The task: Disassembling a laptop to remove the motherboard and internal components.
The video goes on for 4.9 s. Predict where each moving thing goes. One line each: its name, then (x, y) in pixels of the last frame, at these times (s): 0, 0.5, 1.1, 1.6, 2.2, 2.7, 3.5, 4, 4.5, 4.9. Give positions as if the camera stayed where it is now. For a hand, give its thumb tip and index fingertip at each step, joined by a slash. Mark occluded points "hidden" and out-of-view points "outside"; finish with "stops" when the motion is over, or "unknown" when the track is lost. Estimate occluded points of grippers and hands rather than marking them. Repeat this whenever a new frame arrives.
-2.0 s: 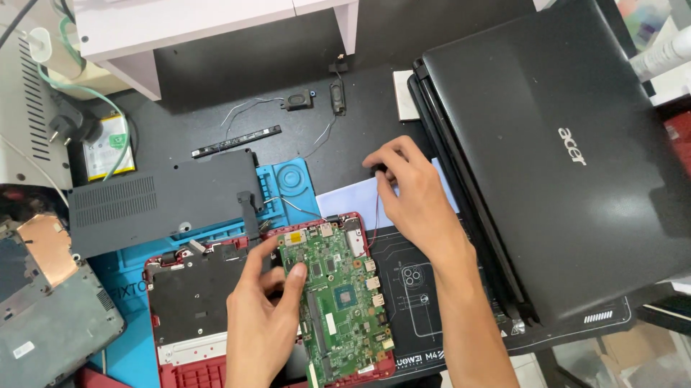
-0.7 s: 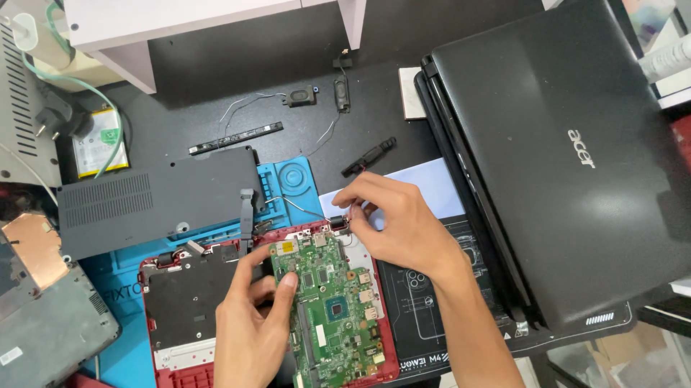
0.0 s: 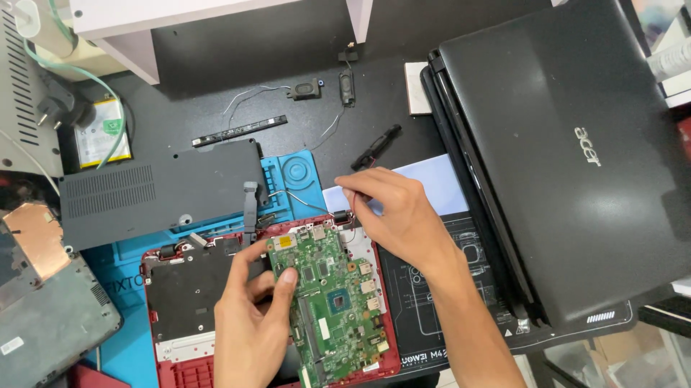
green laptop motherboard: (327, 302) (332, 295) (261, 328) (245, 326) (277, 339) (207, 353) (152, 355) (131, 353) (128, 355) (112, 371)
red laptop palmrest chassis: (268, 310) (268, 310) (268, 310) (268, 310) (268, 310) (268, 310) (256, 312) (278, 305) (287, 303) (285, 306)
black speaker with red wire: (376, 148) (372, 147) (393, 131) stops
left hand: (293, 271)/(272, 242) (301, 266)/(283, 248) (224, 307)/(210, 287) (200, 321)/(189, 302) (218, 338)/(221, 319) outside/(143, 379) outside outside outside outside/(159, 381)
right hand: (352, 195)/(341, 178) (356, 199)/(338, 178) (395, 173)/(366, 145) (296, 315)/(280, 278) (319, 320)/(303, 298) (293, 266)/(281, 247) (276, 265)/(279, 229) (321, 364)/(305, 347) (316, 385)/(322, 360) (325, 355)/(334, 325)

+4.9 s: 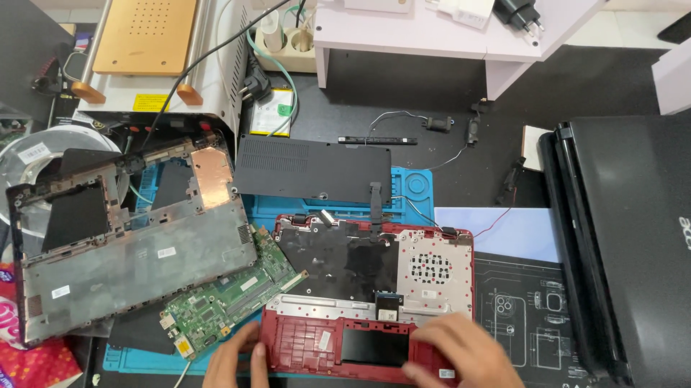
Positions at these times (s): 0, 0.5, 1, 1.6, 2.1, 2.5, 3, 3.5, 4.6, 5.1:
red laptop palmrest chassis: (367, 302) (372, 298) (380, 306) (414, 324) (422, 316) (382, 280) (356, 294) (384, 319) (421, 297) (398, 297)
black speaker with red wire: (376, 205) (376, 205) (376, 205) (406, 225) (438, 221) (467, 205) (459, 204) (451, 204) stops
left hand: (260, 344)/(251, 325) (266, 343)/(245, 322) (273, 347)/(267, 326) (290, 351)/(287, 325) (299, 343)/(290, 302) (340, 346)/(311, 291) (294, 281)/(299, 234) (388, 254)/(407, 231) (353, 311)/(350, 299) unknown
right hand: (414, 353)/(428, 331) (468, 295)/(499, 251) (478, 283)/(481, 259) (511, 310)/(502, 294) (533, 331)/(530, 305) (471, 365)/(479, 326) (528, 344)/(463, 298) (488, 323)/(473, 289) (512, 300)/(509, 256) (425, 246)/(411, 214)

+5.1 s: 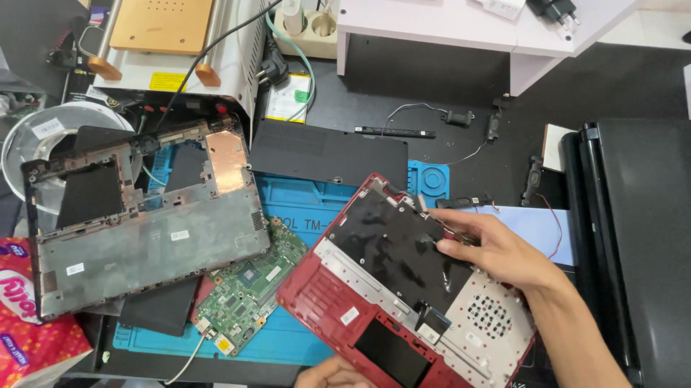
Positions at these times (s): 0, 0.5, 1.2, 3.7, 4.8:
green laptop motherboard: (250, 287) (250, 287) (252, 285) hidden (376, 275)
red laptop palmrest chassis: (408, 296) (397, 301) (391, 311) (400, 316) (400, 316)
right hand: (440, 247)/(426, 213) (404, 247)/(382, 216) (406, 250)/(380, 220) (395, 253)/(375, 225) (439, 263)/(424, 223)

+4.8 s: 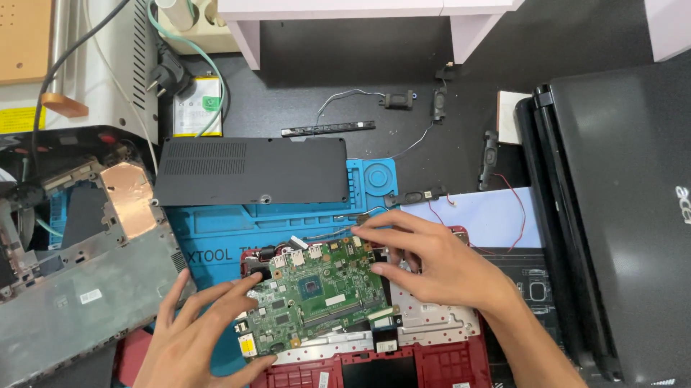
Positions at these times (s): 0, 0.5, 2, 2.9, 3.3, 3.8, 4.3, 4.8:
green laptop motherboard: (313, 296) (316, 293) (318, 297) (314, 293) (313, 292) (310, 302) (313, 313) (311, 294)
left hand: (265, 356)/(245, 305) (265, 351)/(262, 286) (266, 353)/(266, 289) (268, 347)/(265, 286) (270, 347)/(266, 284) (268, 343)/(267, 299) (270, 346)/(258, 319) (241, 316)/(246, 290)
right hand: (376, 272)/(353, 230) (377, 283)/(355, 243) (378, 283)/(356, 246) (377, 284)/(354, 245) (375, 283)/(355, 245) (380, 290)/(362, 258) (395, 308)/(380, 292) (383, 280)/(367, 253)

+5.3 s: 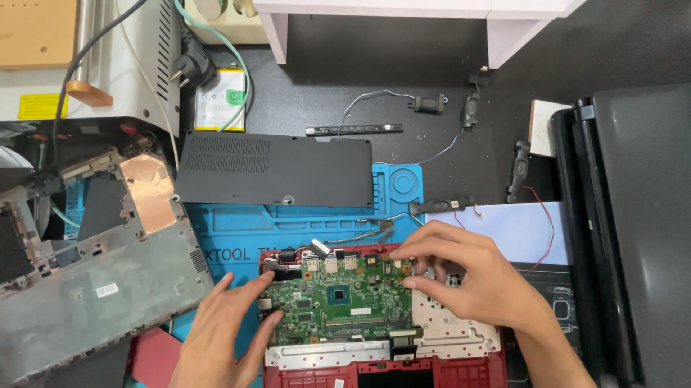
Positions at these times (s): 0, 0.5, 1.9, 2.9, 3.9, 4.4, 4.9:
green laptop motherboard: (338, 299) (336, 295) (332, 290) (333, 285) (334, 285) (339, 286) (340, 295)
left hand: (273, 315)/(264, 276) (275, 311)/(267, 272) (288, 253)/(312, 226) (273, 271)/(284, 252) (285, 280)/(297, 260) (290, 270)/(285, 251) (282, 293)/(280, 265)
right hand: (407, 286)/(395, 258) (405, 283)/(391, 256) (418, 278)/(409, 260) (402, 271)/(395, 240) (395, 275)/(395, 241) (398, 276)/(399, 244) (395, 283)/(393, 251)

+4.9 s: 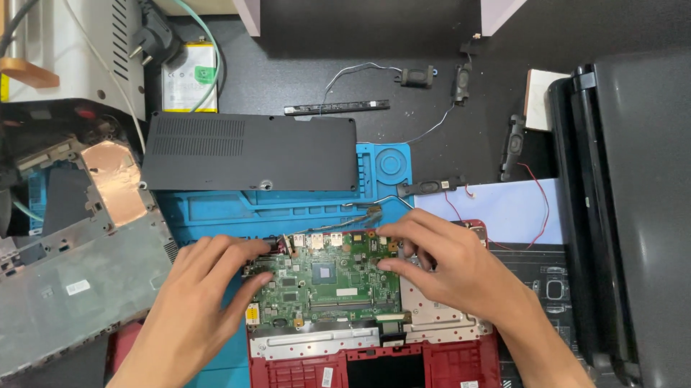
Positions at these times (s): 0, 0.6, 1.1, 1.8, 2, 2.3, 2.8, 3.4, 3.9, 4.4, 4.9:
left hand: (264, 281)/(261, 252) (260, 272)/(262, 244) (258, 285)/(260, 252) (256, 318)/(240, 258) (257, 324)/(238, 267) (267, 341)/(237, 275) (269, 345)/(239, 280) (261, 345)/(237, 287) (261, 352)/(230, 285) (267, 351)/(236, 282) (264, 344)/(242, 287)
right hand: (383, 267)/(380, 233) (382, 271)/(377, 234) (381, 272)/(378, 234) (380, 273)/(377, 237) (380, 272)/(375, 237) (382, 271)/(373, 234) (378, 277)/(371, 234) (401, 285)/(400, 251) (400, 283)/(405, 251) (401, 285)/(411, 253) (406, 290)/(400, 243)

